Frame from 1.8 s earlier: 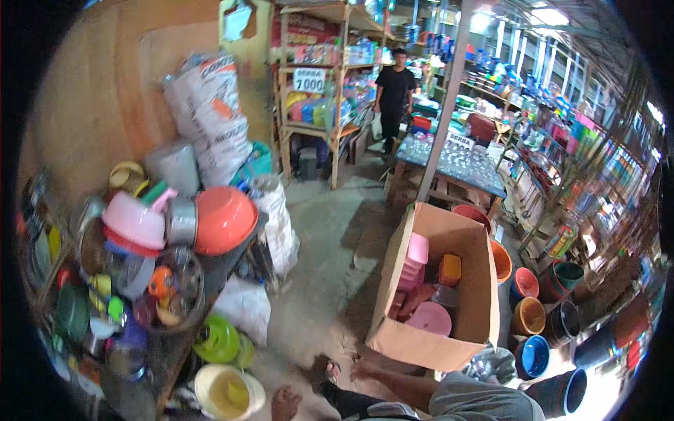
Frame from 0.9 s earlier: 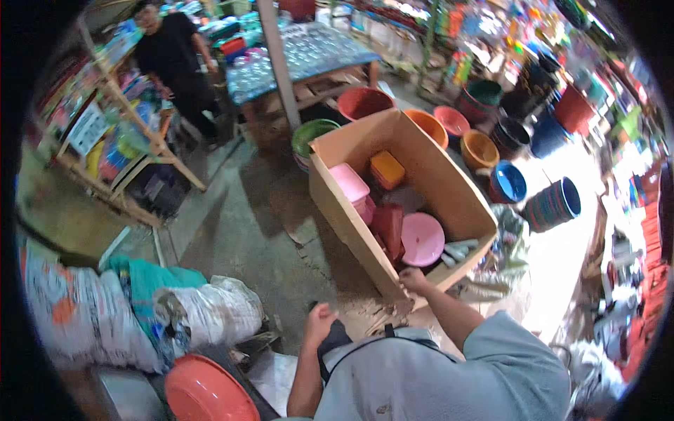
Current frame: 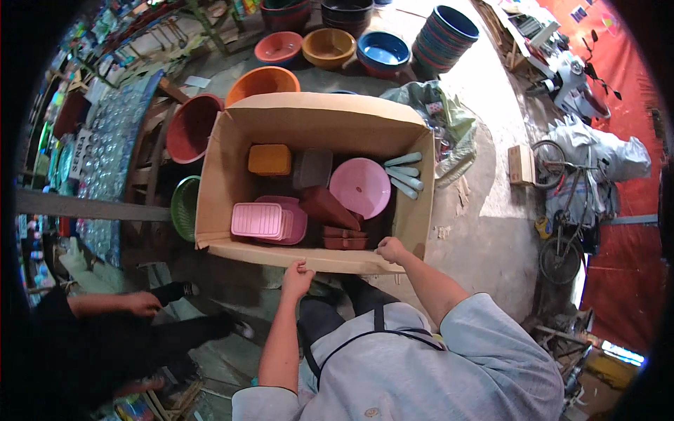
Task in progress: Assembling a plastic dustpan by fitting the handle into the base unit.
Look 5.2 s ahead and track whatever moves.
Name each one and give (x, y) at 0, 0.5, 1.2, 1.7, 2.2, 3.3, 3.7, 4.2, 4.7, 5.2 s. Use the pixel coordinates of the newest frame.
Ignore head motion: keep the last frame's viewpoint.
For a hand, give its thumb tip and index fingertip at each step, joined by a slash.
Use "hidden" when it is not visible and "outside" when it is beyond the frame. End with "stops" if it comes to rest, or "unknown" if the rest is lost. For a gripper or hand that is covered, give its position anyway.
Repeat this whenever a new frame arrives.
pale blue plastic dustpan handle: (404, 179) (404, 179) (401, 175) (394, 154) (324, 199) (415, 228) (412, 224) (450, 202) (424, 180) (419, 167)
red plastic dustpan base: (330, 208) (330, 208) (330, 208) (330, 208) (330, 208) (336, 215) (323, 219) (313, 227) (290, 205) (300, 206)
left hand: (314, 270)/(304, 263) (313, 257)/(306, 250) (316, 280)/(307, 274) (324, 258)/(314, 247) (329, 232)/(308, 200) (331, 199)/(311, 188) (307, 201)/(298, 198) (288, 231)/(282, 222) (261, 229)/(253, 209) (263, 235)/(263, 217)
right hand: (376, 252)/(379, 249) (400, 214)/(409, 205) (412, 185)/(426, 180) (408, 161)/(416, 153) (346, 223)/(349, 201) (422, 260)/(436, 245) (436, 259)/(447, 247) (521, 222)/(536, 200) (545, 188)/(560, 158) (539, 171)/(551, 139)

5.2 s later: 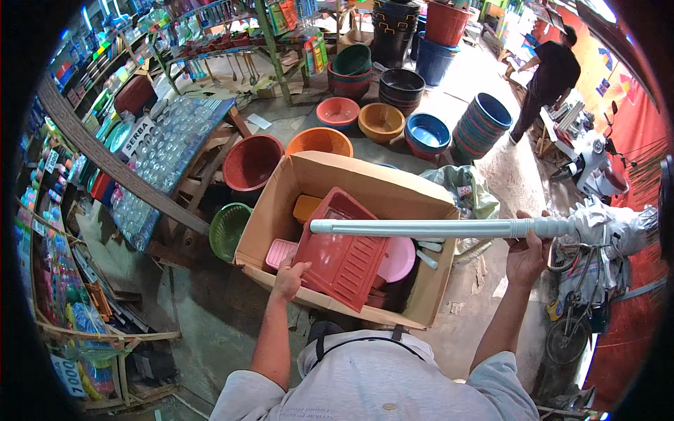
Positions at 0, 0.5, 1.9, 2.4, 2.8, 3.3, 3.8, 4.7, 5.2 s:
pale blue plastic dustpan handle: (442, 227) (463, 219) (516, 223) (499, 211) (503, 221) (493, 228) (497, 207) (443, 236) (430, 244)
red plastic dustpan base: (341, 250) (343, 249) (382, 237) (378, 251) (383, 258) (372, 257) (384, 269) (340, 236) (336, 227)
left hand: (308, 264)/(311, 250) (320, 258)/(321, 237) (351, 250)/(342, 218) (364, 254)/(352, 218) (367, 257)/(357, 231) (362, 255)/(346, 230) (370, 258)/(364, 232) (322, 246)/(312, 214) (320, 244)/(309, 214)
right hand: (531, 233)/(544, 210) (540, 224)/(576, 197) (542, 225)/(535, 223) (490, 219)/(483, 216) (467, 232)/(464, 235) (468, 227)/(464, 232) (417, 231)/(419, 234) (551, 240)/(540, 207) (541, 240)/(535, 244)

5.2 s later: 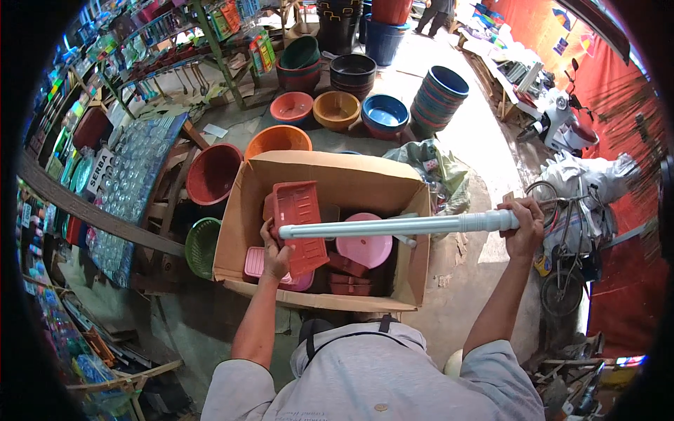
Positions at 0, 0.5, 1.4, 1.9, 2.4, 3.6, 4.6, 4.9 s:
pale blue plastic dustpan handle: (400, 226) (428, 267) (533, 358) (572, 343) (605, 271) (575, 108) (556, 64) (551, 60)
red plastic dustpan base: (299, 228) (322, 237) (462, 256) (520, 281) (549, 259) (540, 132) (538, 86) (537, 80)
left hand: (291, 246)/(273, 217) (288, 243)/(287, 229) (421, 246)/(406, 225) (486, 266)/(479, 264) (520, 247)/(512, 251) (520, 137)/(519, 141) (526, 92)/(524, 94) (530, 88)/(528, 90)
right hand: (517, 203)/(511, 208) (505, 251)/(512, 237) (536, 387)/(542, 380) (562, 365)/(567, 364) (595, 288)/(599, 288) (570, 119)/(572, 118) (556, 74)/(560, 73) (556, 69)/(559, 68)

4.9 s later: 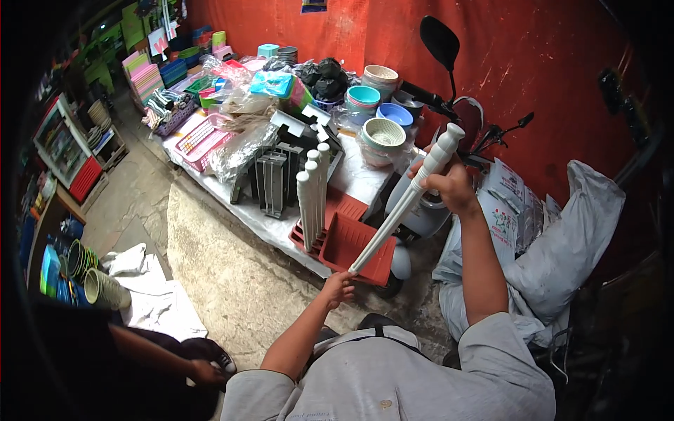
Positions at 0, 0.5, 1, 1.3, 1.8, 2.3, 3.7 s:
pale blue plastic dustpan handle: (405, 202) (375, 142) (372, 128) (361, 133) (347, 147) (344, 144) (336, 147)
red plastic dustpan base: (358, 248) (355, 209) (359, 186) (354, 178) (348, 188) (350, 182) (350, 181)
left hand: (352, 274)/(349, 276) (347, 236)/(349, 241) (350, 217)/(352, 219) (358, 205)/(352, 200) (364, 206)/(341, 195) (362, 194)/(336, 179) (359, 179)/(362, 162)
right hand: (427, 180)/(428, 153) (391, 141)/(390, 121) (372, 132)/(373, 115) (361, 136)/(362, 120) (343, 155)/(345, 136) (340, 156)/(341, 136) (353, 188)/(356, 175)

